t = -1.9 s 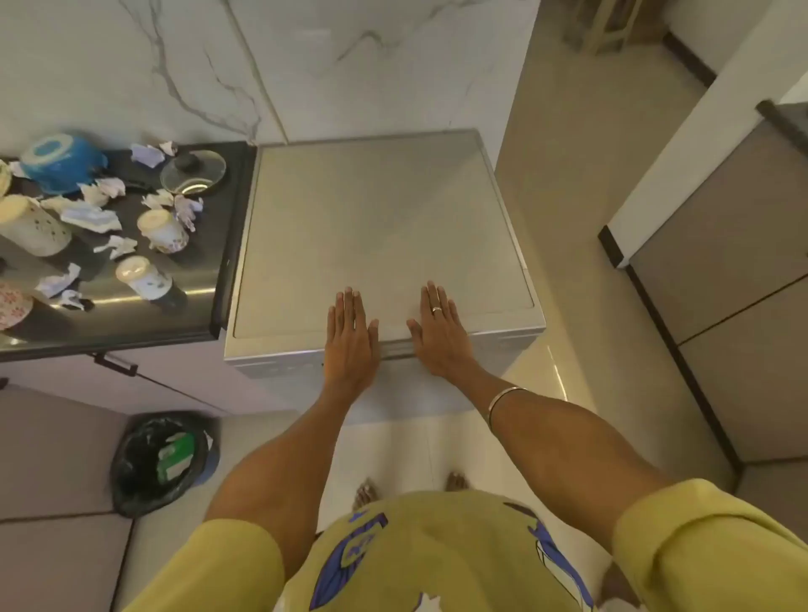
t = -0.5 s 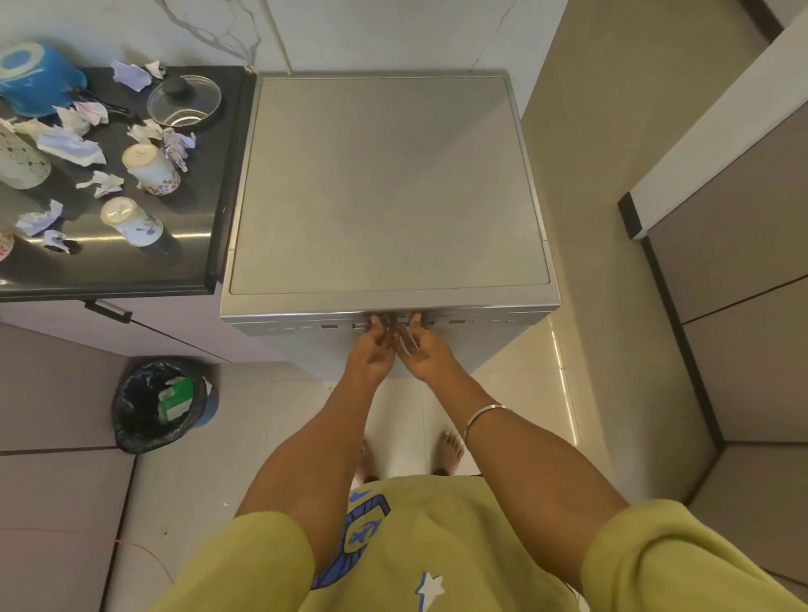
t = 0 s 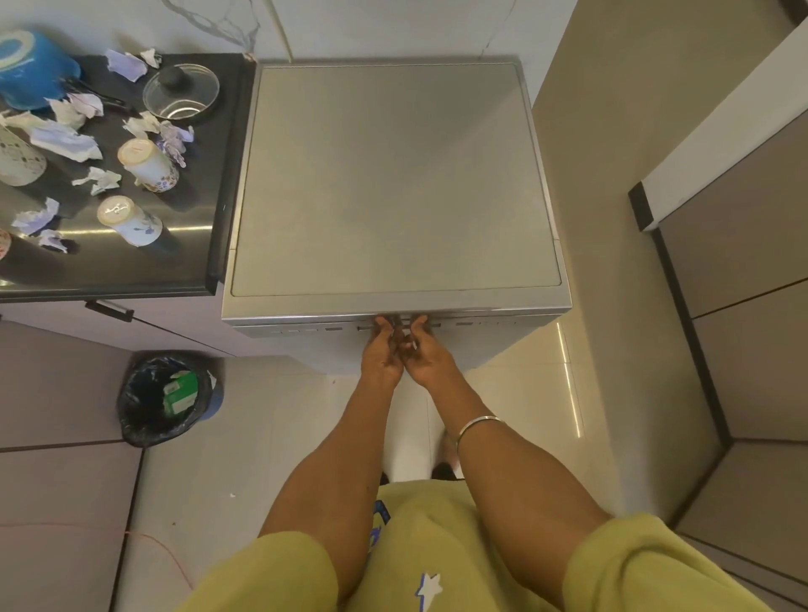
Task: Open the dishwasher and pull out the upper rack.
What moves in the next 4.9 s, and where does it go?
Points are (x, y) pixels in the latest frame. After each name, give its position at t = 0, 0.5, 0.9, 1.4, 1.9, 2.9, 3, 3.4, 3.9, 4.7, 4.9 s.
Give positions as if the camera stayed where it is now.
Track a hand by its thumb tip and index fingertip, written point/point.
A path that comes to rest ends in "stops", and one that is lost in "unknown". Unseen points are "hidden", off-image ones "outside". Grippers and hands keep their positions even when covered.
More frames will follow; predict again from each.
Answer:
silver dishwasher door: (401, 343) (398, 354) (400, 357) (404, 363) (401, 388) (403, 458) (404, 457) (402, 447) (400, 436) stops
left hand: (392, 319)/(396, 318) (387, 327)/(388, 366) (389, 338)/(370, 329) (390, 360)/(365, 328) (389, 417)/(368, 382) (372, 587)/(375, 545) (371, 591)/(378, 551) (380, 592)/(383, 561) (380, 582)/(386, 552) (388, 543)/(383, 521) (385, 508)/(378, 486)
right hand: (412, 317)/(407, 320) (410, 324)/(400, 350) (409, 341)/(428, 334) (413, 360)/(429, 325) (428, 425)/(430, 379) (436, 579)/(433, 537) (436, 585)/(432, 545) (429, 593)/(427, 559) (427, 579)/(424, 549) (429, 555)/(435, 524) (427, 510)/(435, 484)

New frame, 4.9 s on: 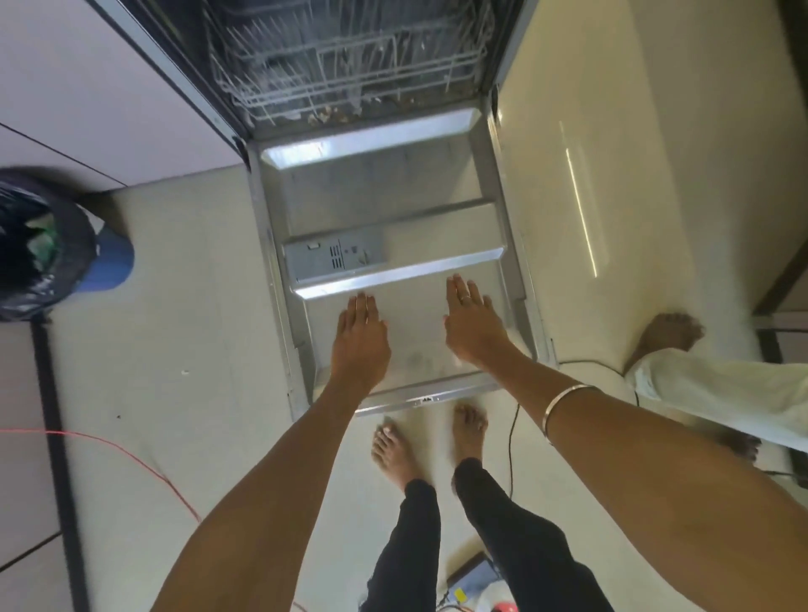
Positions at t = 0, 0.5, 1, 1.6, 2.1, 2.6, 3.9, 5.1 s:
grey wire upper rack: (347, 50) (347, 50) (347, 50) outside outside outside (367, 99) (375, 88)
left hand: (381, 320)/(365, 295) (361, 123)/(328, 62) outside outside outside (257, 18)/(280, 3) (316, 327)/(338, 312) (303, 364)/(293, 298)
right hand: (449, 314)/(456, 276) (435, 93)/(442, 15) outside outside outside (438, 7)/outside (486, 291)/(465, 280) (524, 336)/(486, 307)

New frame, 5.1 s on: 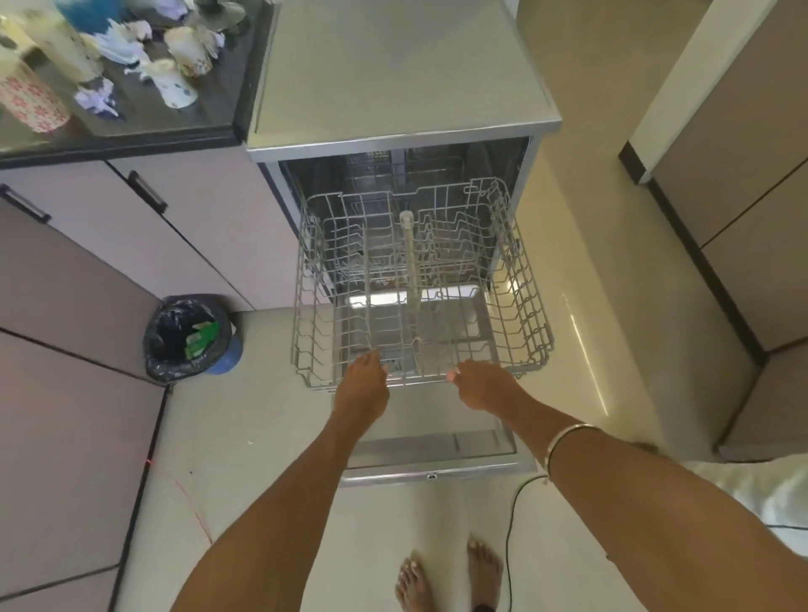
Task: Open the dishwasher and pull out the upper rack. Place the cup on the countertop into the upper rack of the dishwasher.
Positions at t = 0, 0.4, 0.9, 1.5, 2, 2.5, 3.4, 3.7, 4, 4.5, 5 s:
red floral patterned cup: (30, 98) (30, 98) (30, 98) (30, 98) (30, 98) (30, 98) (30, 98) (30, 98) (40, 102) (55, 107) (58, 99)
left hand: (375, 377)/(374, 353) (368, 385)/(359, 366) (378, 422)/(365, 393) (272, 434)/(258, 411) (87, 431)/(92, 423) (79, 331)/(83, 319) (72, 90)/(82, 82) (35, 54)/(31, 46) (38, 74)/(25, 70) (47, 88)/(29, 64) (51, 79)/(23, 60)
right hand: (468, 379)/(455, 370) (463, 390)/(459, 377) (458, 420)/(446, 404) (361, 418)/(340, 406) (201, 411)/(204, 392) (163, 321)/(191, 311) (126, 77)/(130, 70) (128, 71)/(138, 51) (138, 83)/(149, 54) (148, 84)/(152, 53) (141, 79)/(158, 50)

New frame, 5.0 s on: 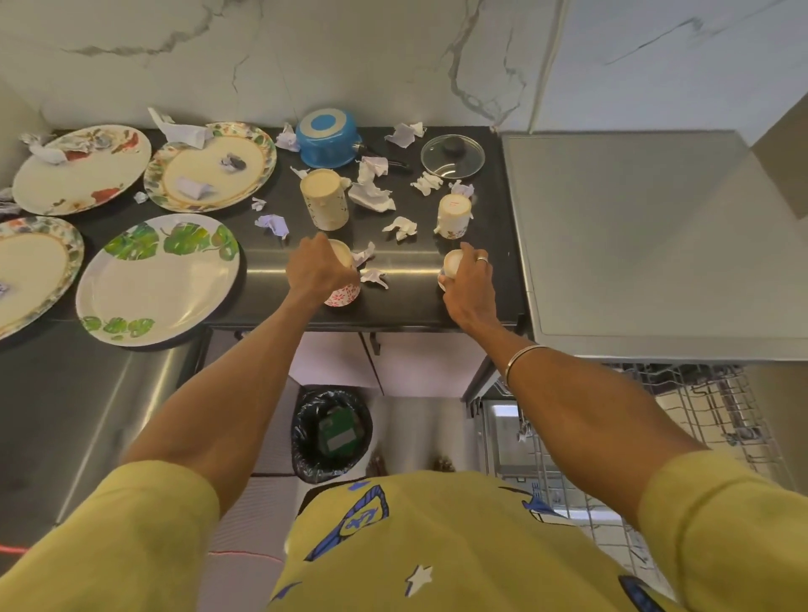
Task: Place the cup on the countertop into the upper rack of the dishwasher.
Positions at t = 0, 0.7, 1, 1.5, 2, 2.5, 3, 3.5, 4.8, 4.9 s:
red floral patterned cup: (338, 275) (420, 370) (460, 467) outside outside outside (660, 580) (644, 530) (557, 421) (561, 423)
small white cup with blue leaf print: (452, 268) (500, 396) (532, 520) outside outside outside (787, 575) (744, 487) (539, 383) (540, 384)
left hand: (361, 278)/(326, 249) (431, 396)/(421, 340) (463, 505)/(467, 437) outside/(575, 611) outside outside/(709, 609) outside/(657, 546) (699, 546)/(640, 509) (576, 433)/(549, 393) (583, 438)/(554, 395)
right hand: (442, 276)/(461, 247) (476, 409)/(516, 394) (508, 533)/(553, 528) outside outside outside (788, 598)/(807, 567) (753, 511)/(748, 476) (547, 396)/(539, 373) (557, 396)/(550, 365)

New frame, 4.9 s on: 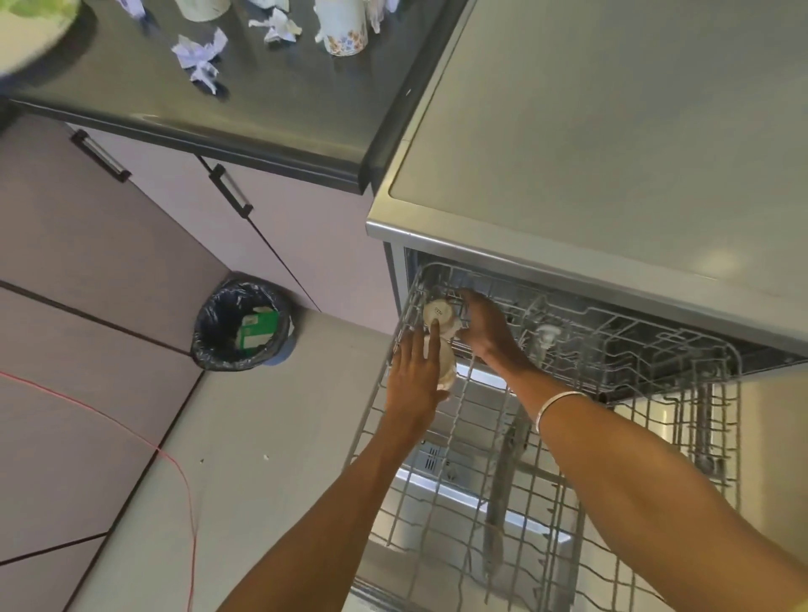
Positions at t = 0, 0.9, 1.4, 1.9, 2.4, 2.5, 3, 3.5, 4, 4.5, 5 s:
tall cream dotted mug: (202, 8) (202, 8) (202, 8) (202, 8) (202, 8) (202, 8) (202, 8) (202, 8) outside outside outside
small white mug with orange flowers: (341, 25) (341, 25) (341, 25) (341, 25) (341, 25) (341, 25) (341, 25) (339, 13) (363, 44) (364, 45) (391, 50)
left hand: (455, 392)/(432, 322) (459, 472)/(422, 425) (291, 574)/(264, 510) outside/(18, 502) outside outside (41, 95)/(61, 76) outside outside outside outside
right hand: (453, 336)/(459, 293) (538, 416)/(544, 393) (458, 542)/(458, 501) (172, 543)/(229, 495) (119, 427)/(167, 396) (130, 378)/(173, 357) (197, 106)/(212, 80) (278, 10)/outside (301, 22)/outside (309, 22)/outside (331, 24)/outside

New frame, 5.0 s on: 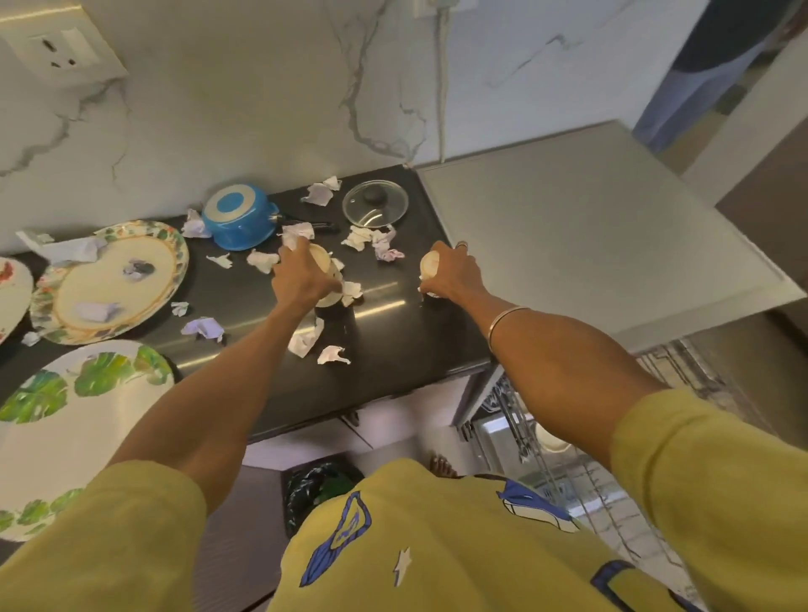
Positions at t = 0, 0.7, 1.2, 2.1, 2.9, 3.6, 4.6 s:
tall cream dotted mug: (323, 274) (485, 388) (620, 575) outside (754, 568) (709, 597) (600, 523)
small white mug with orange flowers: (431, 269) (568, 450) outside outside outside (729, 495) (558, 471)
left hand: (347, 284)/(310, 245) (492, 424)/(491, 358) outside/(650, 547) outside outside/(746, 532) outside/(705, 585) (617, 548)/(586, 504)
right hand: (420, 285)/(434, 253) (539, 477)/(585, 442) outside outside outside (789, 555)/(764, 483) (581, 495)/(564, 464)

